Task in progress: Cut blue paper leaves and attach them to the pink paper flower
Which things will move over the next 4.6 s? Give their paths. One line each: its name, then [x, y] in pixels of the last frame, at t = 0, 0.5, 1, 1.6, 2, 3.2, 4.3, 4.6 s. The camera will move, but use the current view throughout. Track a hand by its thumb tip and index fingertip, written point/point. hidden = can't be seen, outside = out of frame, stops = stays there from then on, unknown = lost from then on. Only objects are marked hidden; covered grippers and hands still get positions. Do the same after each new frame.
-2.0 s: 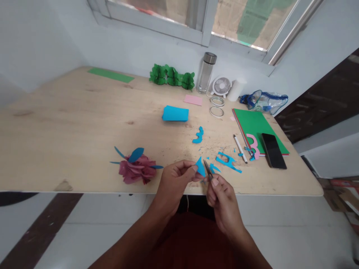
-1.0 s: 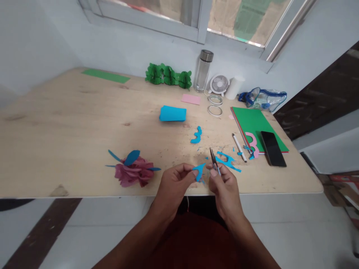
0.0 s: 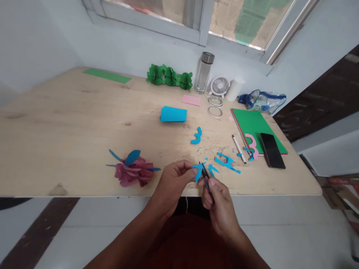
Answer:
small blue paper piece: [199, 171] [199, 172] [198, 174] [196, 172] [196, 173] [200, 179] [200, 177] [200, 176]
small thread snips: [206, 178] [206, 178] [206, 178] [205, 181] [211, 174] [211, 176] [212, 174] [215, 173]
left hand: [202, 170]/[198, 175] [202, 170]/[198, 176] [202, 173]/[198, 178] [200, 172]/[196, 175] [201, 174]/[195, 177] [198, 180]/[200, 176] stops
right hand: [211, 178]/[200, 188] [211, 177]/[201, 189] [210, 181]/[202, 191] [209, 185]/[201, 195] [215, 180]/[207, 187] [203, 181]/[203, 187] [203, 179]/[205, 186] [206, 177]/[206, 183]

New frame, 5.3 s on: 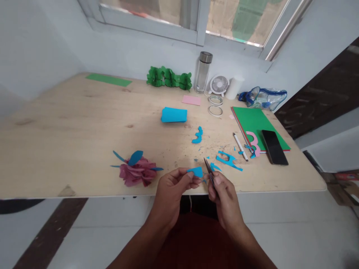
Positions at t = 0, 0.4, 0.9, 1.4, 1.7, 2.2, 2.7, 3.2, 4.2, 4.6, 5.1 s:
left hand: [196, 173]/[196, 176] [197, 171]/[196, 174] [198, 172]/[196, 174] [197, 173]/[197, 175] [196, 171]/[196, 175] [198, 172]/[199, 179] [198, 174]/[201, 180] stops
right hand: [213, 176]/[206, 184] [208, 180]/[206, 195] [209, 180]/[204, 192] stops

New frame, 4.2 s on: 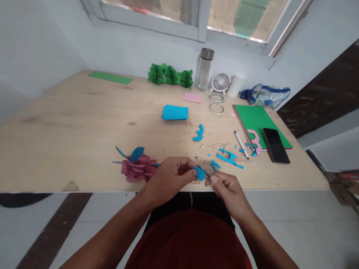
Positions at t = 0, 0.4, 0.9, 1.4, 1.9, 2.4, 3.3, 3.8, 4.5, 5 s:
small blue paper piece: [200, 173] [200, 173] [200, 173] [200, 173] [199, 174] [199, 174] [195, 161] [201, 164] [196, 162] [194, 158]
small thread snips: [208, 175] [207, 174] [207, 175] [207, 174] [206, 174] [206, 174] [216, 162] [215, 160] [212, 157] [202, 170]
left hand: [198, 173]/[201, 179] [199, 173]/[201, 179] [199, 172]/[202, 179] [199, 174]/[201, 179] [198, 174]/[201, 178] [198, 173]/[202, 179] [197, 163]/[195, 164] [201, 167]/[201, 168] [196, 162]/[195, 165] [196, 161]/[195, 164]
right hand: [211, 176]/[206, 189] [211, 175]/[206, 188] [211, 176]/[206, 188] [211, 177]/[206, 188] [210, 176]/[206, 189] [211, 176]/[206, 189] [217, 167]/[213, 172] [204, 164]/[206, 170] [213, 159]/[206, 167] [206, 169]/[195, 178]

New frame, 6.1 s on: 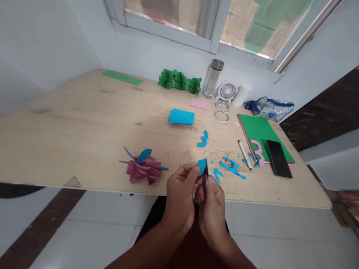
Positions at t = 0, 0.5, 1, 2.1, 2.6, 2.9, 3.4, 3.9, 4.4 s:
small blue paper piece: [201, 166] [201, 166] [200, 168] [202, 175] [202, 175] [202, 175] [202, 175] [201, 178] [201, 179]
left hand: [203, 167]/[200, 170] [202, 168]/[201, 169] [202, 168]/[200, 169] [203, 173]/[202, 178] [203, 175]/[200, 179] [203, 174]/[200, 179] [203, 175]/[201, 179] [202, 176]/[201, 180] [203, 179]/[202, 182]
right hand: [210, 178]/[201, 191] [211, 178]/[201, 188] [212, 178]/[204, 192] [214, 180]/[207, 194] [214, 180]/[207, 194] [214, 179]/[207, 194] [213, 180]/[208, 195] stops

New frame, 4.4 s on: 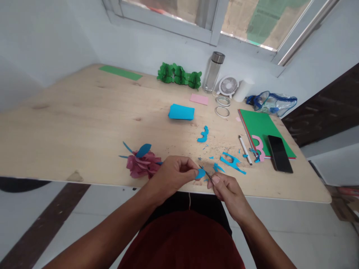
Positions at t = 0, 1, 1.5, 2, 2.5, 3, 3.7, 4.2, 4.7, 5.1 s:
small blue paper piece: [201, 173] [201, 176] [201, 175] [203, 172] [203, 175] [202, 168] [197, 160] stops
small thread snips: [209, 176] [209, 178] [211, 174] [213, 165] [212, 164] [212, 164] [211, 173] [206, 174] stops
left hand: [203, 173]/[201, 176] [202, 176]/[200, 180] [203, 175]/[200, 180] [204, 171]/[203, 176] [204, 175]/[202, 180] [204, 171]/[202, 174] [199, 164]/[197, 167] [203, 165]/[201, 167] stops
right hand: [213, 176]/[209, 191] [213, 178]/[210, 193] [215, 175]/[212, 189] [208, 171]/[207, 177] [205, 171]/[209, 178] [204, 170]/[206, 176] [214, 172]/[204, 179] [209, 175]/[200, 184] stops

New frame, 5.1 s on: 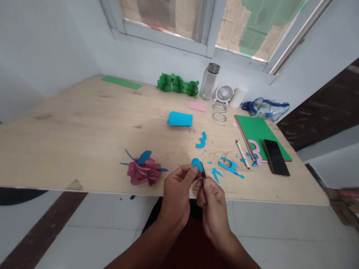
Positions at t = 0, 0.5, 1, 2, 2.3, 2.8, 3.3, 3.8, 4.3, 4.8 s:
small blue paper piece: [197, 164] [197, 163] [198, 162] [199, 165] [199, 166] [204, 182] [197, 172] [195, 166] stops
small thread snips: [204, 177] [204, 176] [204, 176] [205, 175] [208, 174] [214, 170] [211, 170] [205, 181] stops
left hand: [201, 169]/[199, 171] [201, 168]/[199, 171] [201, 167]/[199, 169] [202, 169]/[200, 174] [202, 171]/[200, 175] [206, 183]/[204, 188] [204, 174]/[200, 174] [201, 169]/[198, 171] [203, 170]/[201, 173] [203, 170]/[201, 173]
right hand: [207, 180]/[199, 190] [207, 179]/[199, 190] [207, 178]/[198, 188] [208, 177]/[200, 188] [212, 175]/[203, 184] [206, 176]/[207, 181] [202, 174]/[203, 180] [210, 178]/[198, 186] [209, 180]/[198, 190] [208, 180]/[198, 190]

